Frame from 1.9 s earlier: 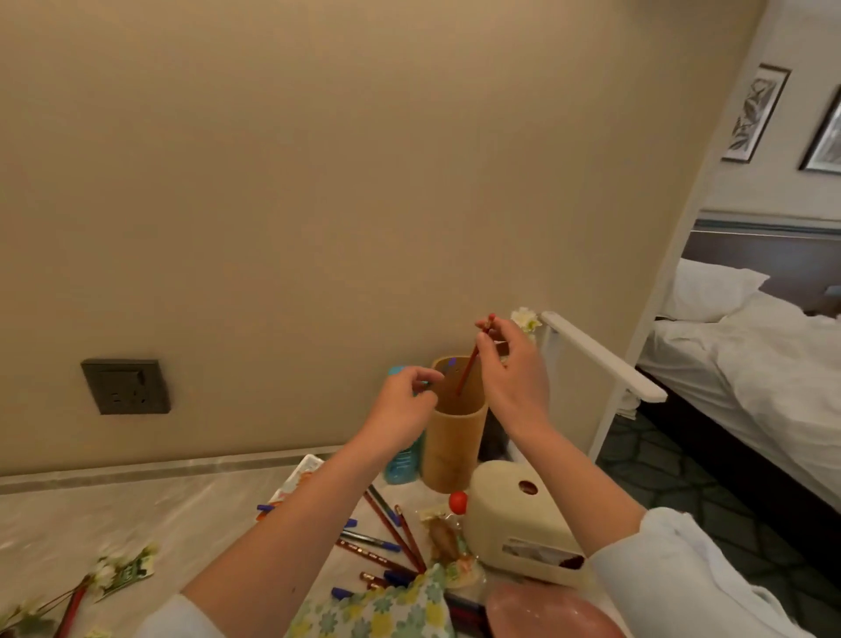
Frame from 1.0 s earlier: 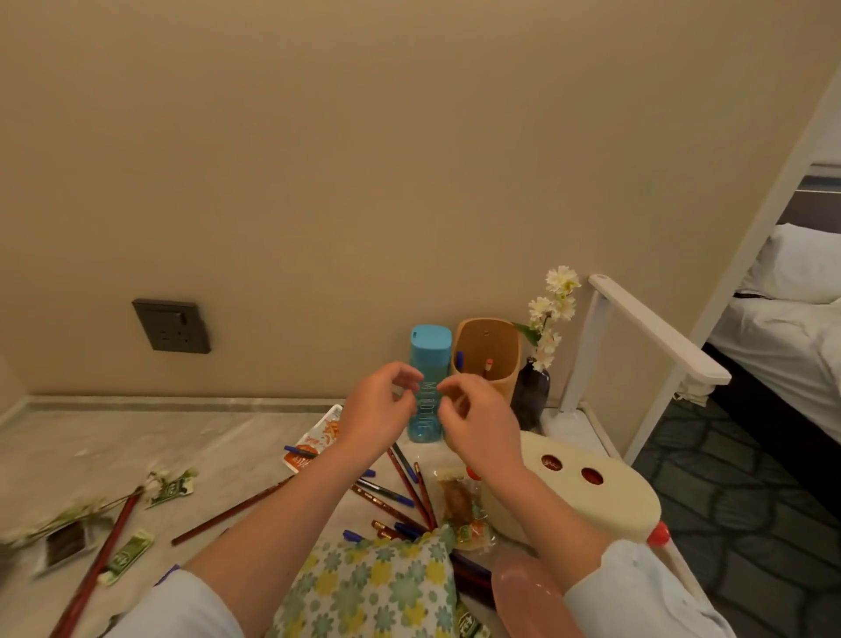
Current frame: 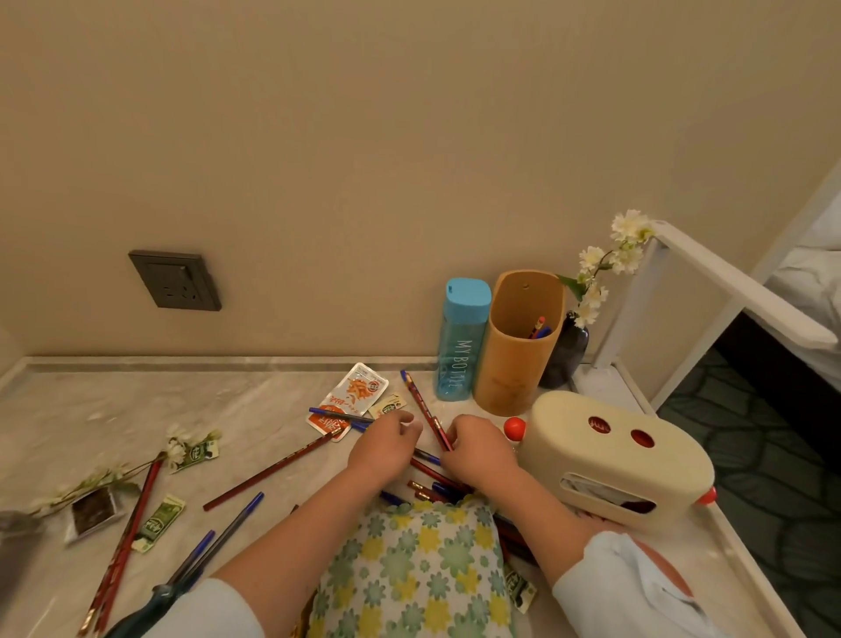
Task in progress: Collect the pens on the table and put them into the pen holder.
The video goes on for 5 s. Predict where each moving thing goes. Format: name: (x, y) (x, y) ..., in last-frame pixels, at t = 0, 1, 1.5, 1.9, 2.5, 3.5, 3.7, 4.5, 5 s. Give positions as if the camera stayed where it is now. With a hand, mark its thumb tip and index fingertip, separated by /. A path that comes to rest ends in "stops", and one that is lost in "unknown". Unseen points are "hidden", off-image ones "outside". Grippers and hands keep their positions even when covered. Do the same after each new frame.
pair of red pencils: (431, 416) (392, 387) (391, 416) (385, 410) (451, 347) (529, 323) stops
blue pen: (415, 395) (415, 395) (419, 389) (405, 404) (460, 338) (520, 318) (512, 317) stops
blue pen: (342, 416) (342, 416) (342, 416) (342, 416) (342, 416) (342, 416) (342, 416) (361, 420) (374, 428)
blue pen and red pencil: (427, 464) (427, 464) (427, 464) (427, 464) (427, 464) (427, 464) (427, 464) (390, 440) (386, 441)
left hand: (420, 419)/(413, 414) (392, 375)/(399, 378) (389, 403)/(394, 403) (385, 394)/(385, 390) (451, 336)/(452, 321) (522, 323)/(523, 303) (503, 329)/(503, 307) (361, 440)/(364, 418) (353, 423)/(364, 403)
right hand: (443, 452)/(446, 444) (397, 342)/(395, 343) (425, 411)/(425, 405) (408, 419)/(413, 404) (455, 347)/(452, 333) (534, 315)/(520, 310) (538, 317)/(530, 288) (399, 429)/(394, 419) (392, 432)/(392, 430)

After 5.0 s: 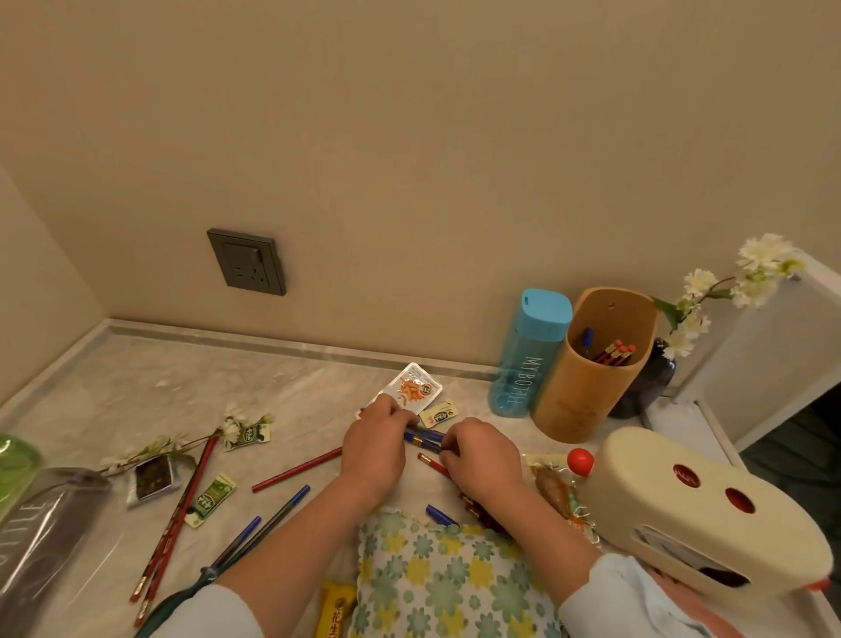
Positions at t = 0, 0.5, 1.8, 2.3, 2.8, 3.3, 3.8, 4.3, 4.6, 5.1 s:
blue pen: (420, 433) (423, 405) (526, 348) (616, 249) (587, 317) hidden hidden hidden hidden hidden
blue pen and red pencil: (434, 450) (438, 445) (562, 349) (675, 235) (631, 323) (640, 346) stops
left hand: (402, 427)/(415, 407) (398, 411)/(406, 404) (551, 374)/(564, 374) (652, 264)/(658, 258) (608, 340)/(606, 325) (554, 384)/(555, 364) (473, 488)/(484, 454) (466, 518)/(472, 470) (467, 522)/(475, 477) (467, 521)/(468, 463)
right hand: (442, 443)/(441, 440) (442, 458)/(456, 445) (560, 336)/(541, 332) (673, 241)/(654, 242) (614, 329)/(615, 356) (598, 373)/(612, 336) (498, 509)/(496, 483) (494, 535)/(502, 507) stops

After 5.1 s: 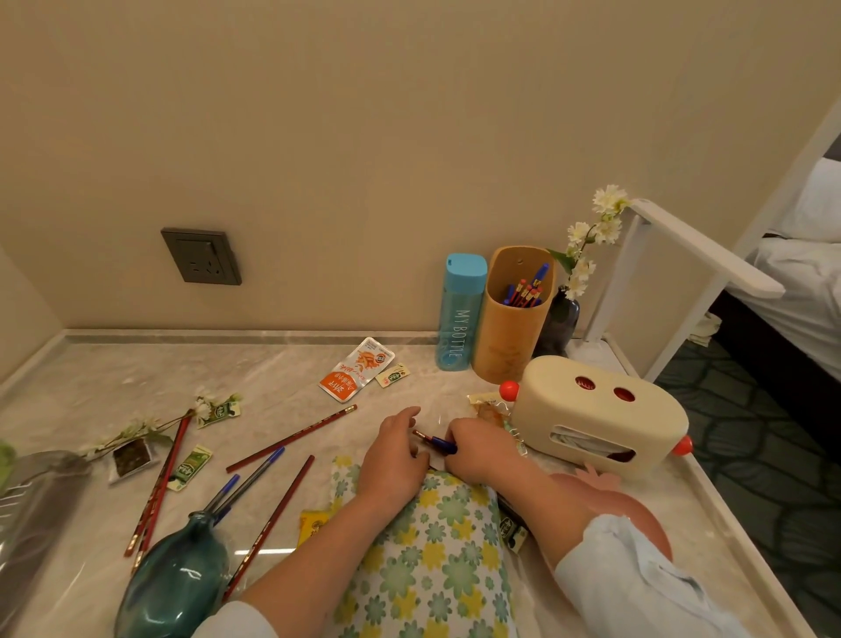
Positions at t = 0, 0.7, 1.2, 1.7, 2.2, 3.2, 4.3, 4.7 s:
red pencil and blue pen: (438, 443) (458, 345) (528, 223) (502, 290) (509, 293) (509, 293) (509, 293) hidden
bunch of blue pens and red pencil: hidden (448, 451) (448, 451) (448, 451) (448, 451) (443, 454) (450, 359) (477, 262)
left hand: (421, 451)/(419, 405) (462, 356)/(457, 337) (515, 236)/(523, 223) (478, 298)/(493, 282) (443, 380)/(449, 366) (428, 454)/(431, 450) (440, 325)/(441, 313) (477, 224)/(472, 218)
right hand: (448, 455)/(449, 443) (452, 322)/(445, 322) (523, 208)/(517, 203) (499, 276)/(507, 244) (433, 363)/(430, 356) (447, 458)/(457, 452) (449, 327)/(434, 316) (477, 235)/(470, 222)

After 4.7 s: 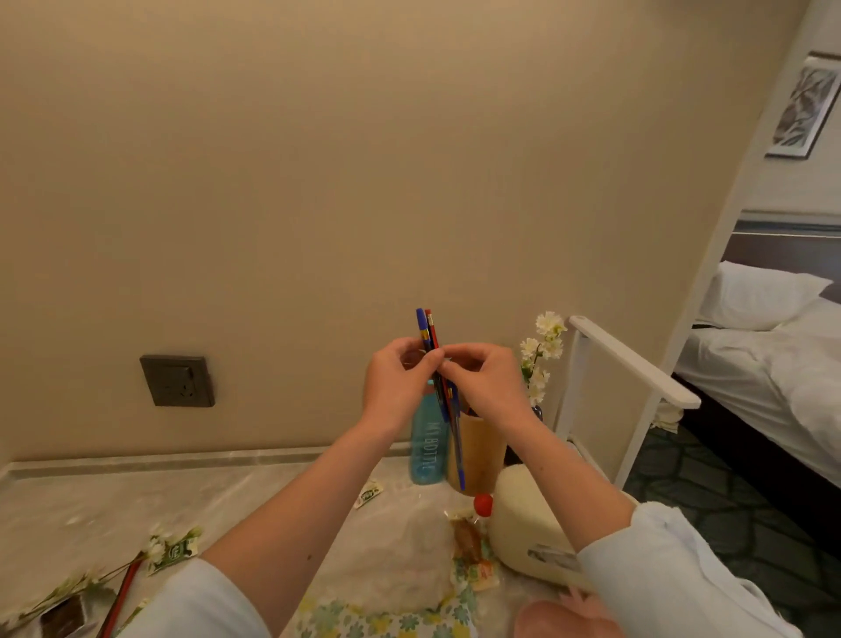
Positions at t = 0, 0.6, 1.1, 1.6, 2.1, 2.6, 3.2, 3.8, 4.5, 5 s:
bunch of blue pens and red pencil: (440, 384) (472, 369) (472, 402) (472, 402) hidden hidden hidden hidden hidden hidden
red pencil: (266, 569) (266, 569) (266, 569) (266, 569) (266, 569) (137, 588) (114, 581) (190, 489) (439, 446) (530, 335)
red pencil: outside outside outside outside outside outside (271, 608) (298, 493) (447, 427) (510, 340)
left hand: (438, 350)/(434, 343) (470, 359)/(471, 353) (460, 390)/(466, 365) (360, 422)/(367, 410) (261, 547)/(263, 531) (249, 586)/(252, 568) (251, 551)/(246, 551) (308, 474)/(320, 469) (441, 429)/(457, 426) (490, 347)/(491, 331)
right hand: (439, 359)/(432, 348) (488, 345)/(484, 339) (486, 379)/(476, 364) (383, 420)/(367, 418) (275, 564)/(272, 564) (265, 593)/(284, 603) (305, 512)/(303, 521) (319, 473)/(307, 491) (452, 385)/(449, 399) (499, 312)/(494, 315)

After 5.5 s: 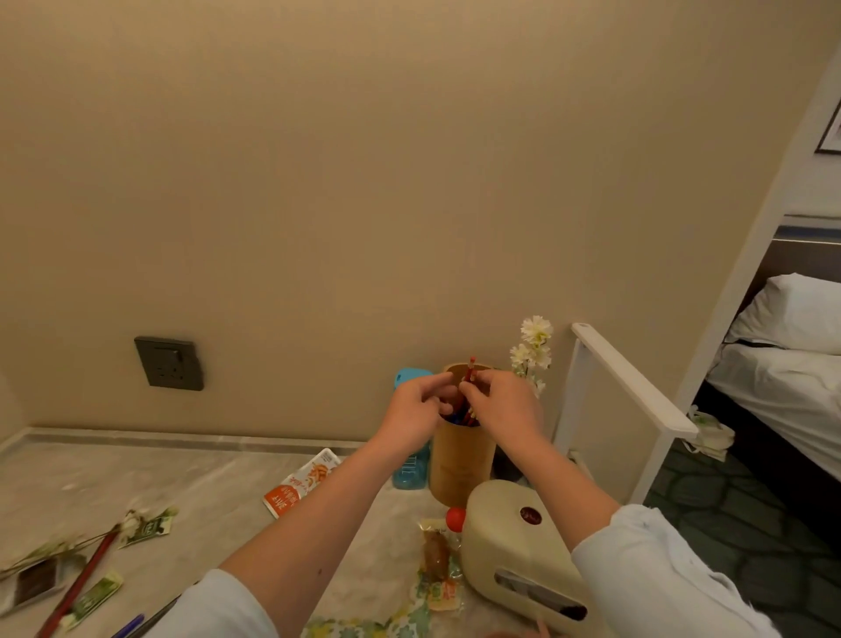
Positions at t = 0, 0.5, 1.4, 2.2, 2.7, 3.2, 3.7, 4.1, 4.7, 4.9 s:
pair of red pencils: (81, 580) (81, 580) (81, 580) (91, 608) (142, 534) (308, 429) (454, 326) (461, 381) hidden hidden
left hand: (433, 401)/(448, 375) (384, 416)/(402, 386) (54, 604)/(73, 573) (60, 629)/outside (120, 521)/(106, 515) (286, 396)/(283, 382) (452, 309)/(448, 295) (461, 368)/(466, 358) (379, 401)/(383, 385) (295, 444)/(300, 427)
right hand: (461, 378)/(459, 382) (416, 385)/(409, 368) (74, 607)/(64, 604) (87, 619)/(70, 591) (124, 542)/(130, 523) (292, 429)/(291, 427) (443, 333)/(437, 336) (454, 385)/(446, 378) (411, 401)/(401, 377) (327, 431)/(311, 413)

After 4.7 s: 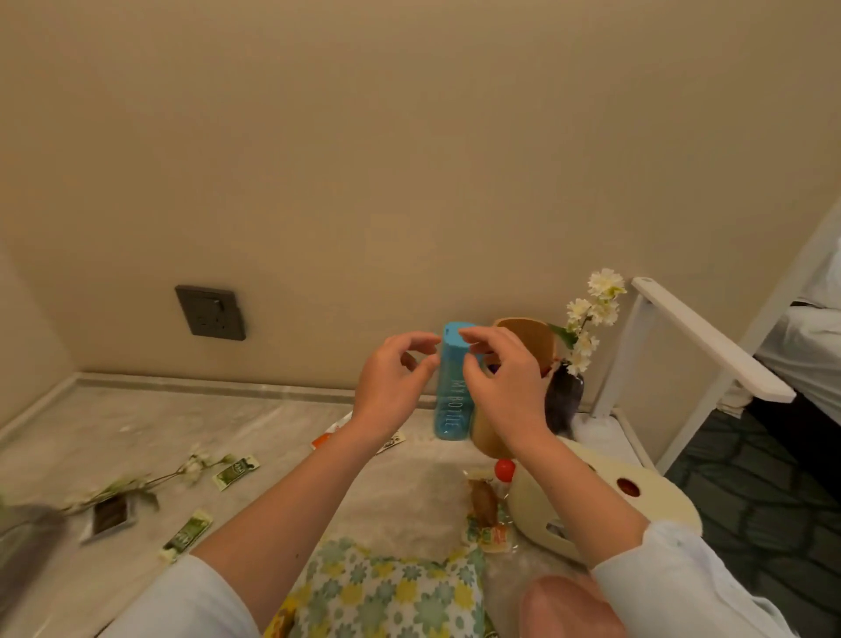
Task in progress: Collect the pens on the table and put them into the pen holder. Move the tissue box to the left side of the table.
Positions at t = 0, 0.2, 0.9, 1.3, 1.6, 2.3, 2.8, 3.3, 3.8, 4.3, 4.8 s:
pair of blue pens: (136, 611) (136, 611) (136, 611) (160, 596) (170, 585) (248, 450) (389, 377) (522, 300) (501, 351) hidden hidden
left hand: (436, 355)/(441, 339) (353, 396)/(357, 380) (134, 552)/(145, 526) (128, 578)/(146, 553) (132, 571)/(153, 542) (232, 434)/(240, 430) (378, 348)/(379, 343) (530, 287)/(531, 276) (514, 346)/(511, 317) (462, 401)/(465, 379) (465, 490)/(468, 462)
right hand: (470, 356)/(461, 332) (386, 384)/(369, 366) (168, 573)/(146, 561) (174, 592)/(160, 588) (192, 583)/(185, 581) (244, 440)/(229, 446) (391, 382)/(386, 385) (523, 308)/(517, 309) (528, 347)/(528, 322) (502, 410)/(488, 390) (491, 509)/(478, 493)

